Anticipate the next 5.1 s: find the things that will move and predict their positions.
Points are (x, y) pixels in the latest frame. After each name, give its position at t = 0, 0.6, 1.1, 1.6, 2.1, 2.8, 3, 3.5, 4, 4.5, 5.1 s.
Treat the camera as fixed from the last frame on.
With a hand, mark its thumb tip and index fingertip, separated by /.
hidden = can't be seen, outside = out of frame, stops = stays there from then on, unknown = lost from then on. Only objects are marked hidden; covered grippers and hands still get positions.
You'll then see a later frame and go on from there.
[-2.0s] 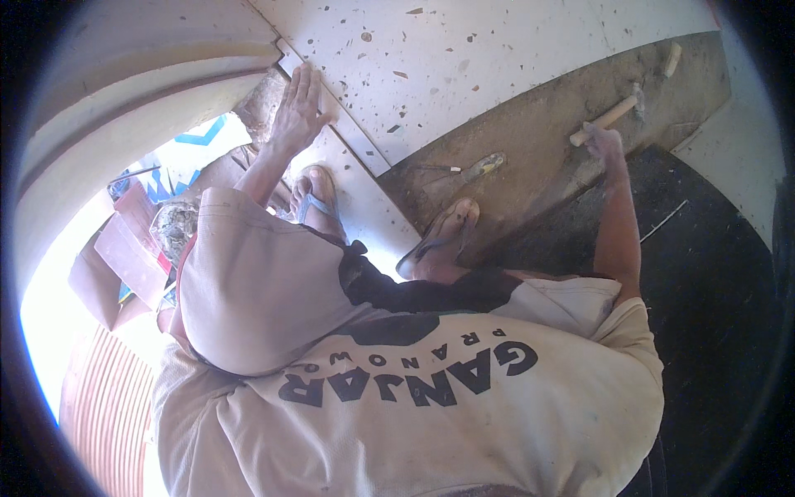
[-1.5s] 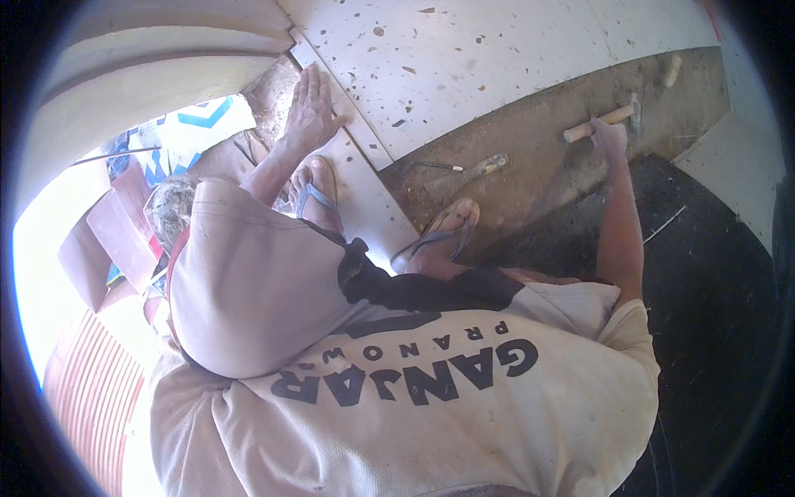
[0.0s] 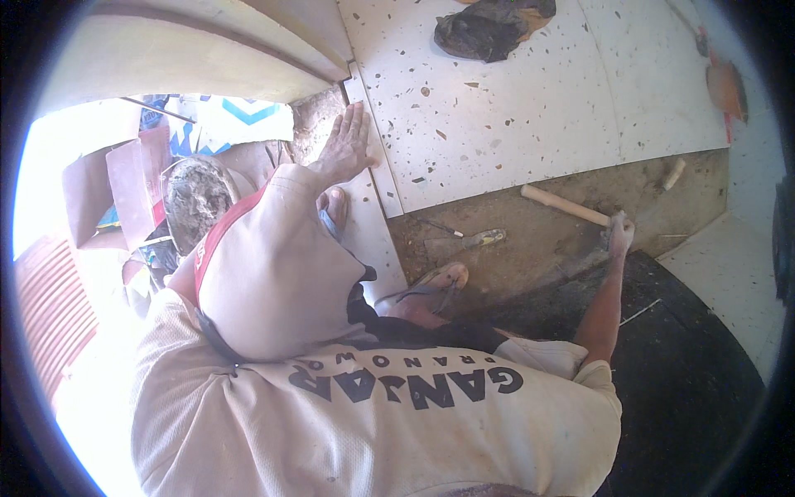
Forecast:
hammer with wooden handle: (579, 211) (487, 108) (357, 82) (349, 82) (400, 148) (370, 218) (368, 221) (383, 185) (357, 115) (356, 112) (361, 115)
left hand: (371, 161)/(362, 114) (377, 160)/(360, 117) (379, 162)/(360, 121) (379, 163)/(361, 120) (377, 160)/(360, 119) (376, 160)/(360, 116) (377, 160)/(360, 114) (377, 160)/(360, 119) (381, 168)/(369, 133) stops
right hand: (616, 212)/(615, 217) (520, 109)/(542, 74) (381, 89)/(388, 48) (370, 91)/(377, 50) (436, 153)/(449, 106) (406, 232)/(409, 201) (404, 237)/(408, 208) (421, 196)/(430, 159) (388, 129)/(397, 95) stops

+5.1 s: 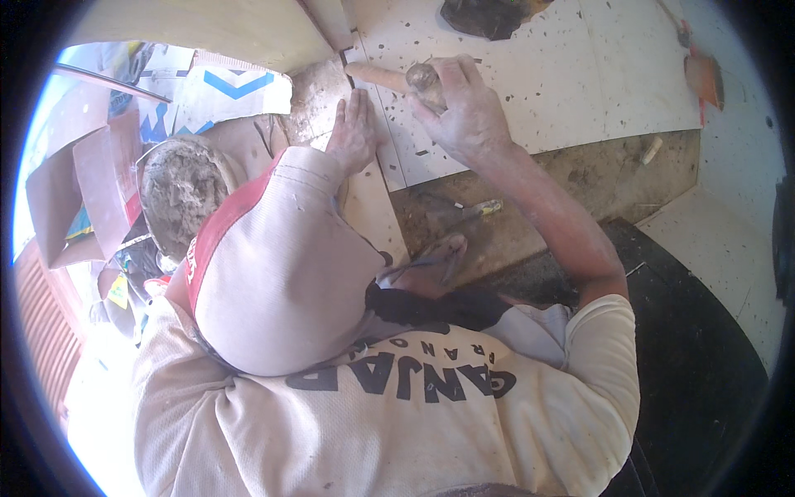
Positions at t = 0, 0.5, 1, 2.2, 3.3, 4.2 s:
hammer with wooden handle: (401, 82) (451, 119) (443, 196) (430, 202) (398, 97) (399, 91)
right hand: (415, 102)/(431, 70) (473, 135)/(493, 102) (463, 214)/(477, 184) (444, 231)/(450, 200) (417, 122)/(433, 85) (411, 118)/(424, 80)

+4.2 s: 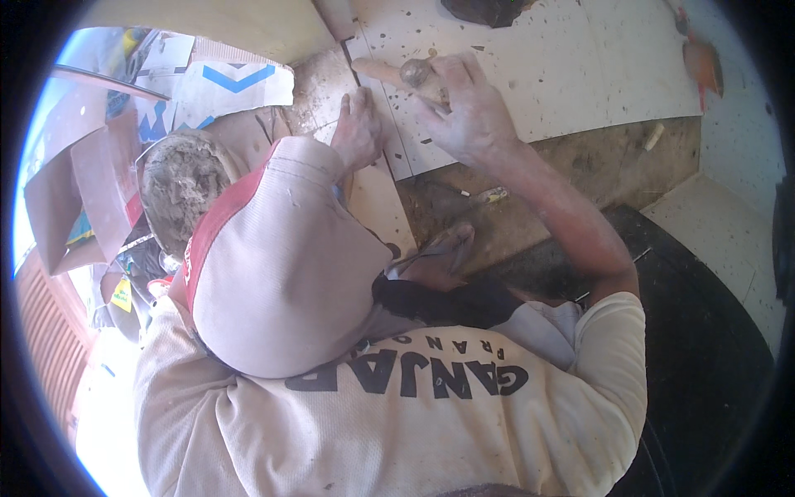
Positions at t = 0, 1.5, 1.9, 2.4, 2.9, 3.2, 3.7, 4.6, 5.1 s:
hammer with wooden handle: (402, 77) (469, 139) (464, 142) (465, 128) (436, 59) (433, 54) (436, 56) (576, 106) (591, 129)
left hand: (381, 138)/(369, 105) (374, 107)/(368, 94) (372, 108)/(367, 91) (372, 107)/(367, 92) (374, 115)/(368, 88) (374, 116)/(367, 89) (375, 115)/(368, 88) (397, 76)/(375, 29) (438, 162)/(454, 126)
right hand: (416, 104)/(428, 65) (514, 123)/(515, 123) (510, 122)/(512, 122) (513, 108)/(515, 108) (488, 52)/(489, 56) (484, 47)/(483, 52) (486, 52)/(488, 57) (602, 140)/(602, 147) (609, 161)/(606, 168)

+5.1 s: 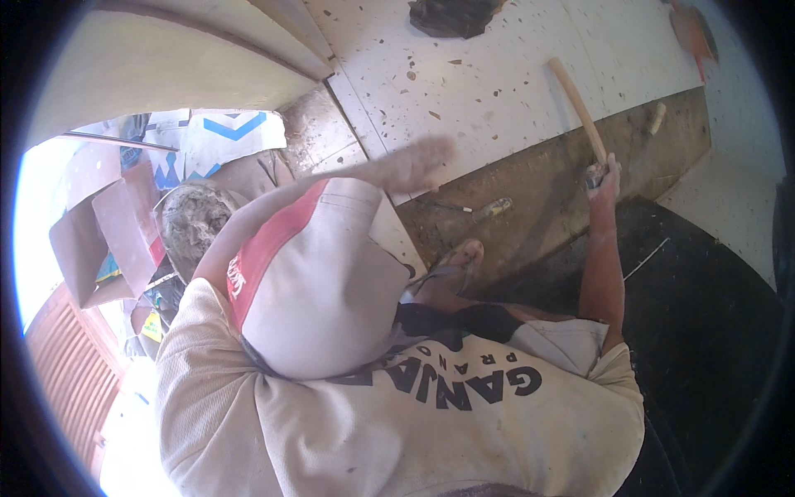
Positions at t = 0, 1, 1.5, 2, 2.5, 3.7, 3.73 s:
hammer with wooden handle: (586, 122) (572, 130) (465, 162) (467, 164) (460, 155) (520, 74) (520, 72)
left hand: (434, 182)/(445, 144) (384, 192)/(389, 161) (367, 148)/(366, 122) (369, 149)/(369, 123) (369, 149)/(368, 123) (381, 110)/(364, 69) (384, 110)/(369, 69)
right hand: (610, 151)/(609, 159) (595, 153)/(593, 157) (519, 148)/(517, 147) (505, 144)/(509, 142) (507, 138)/(508, 137) (558, 104)/(560, 107) (555, 102)/(557, 103)

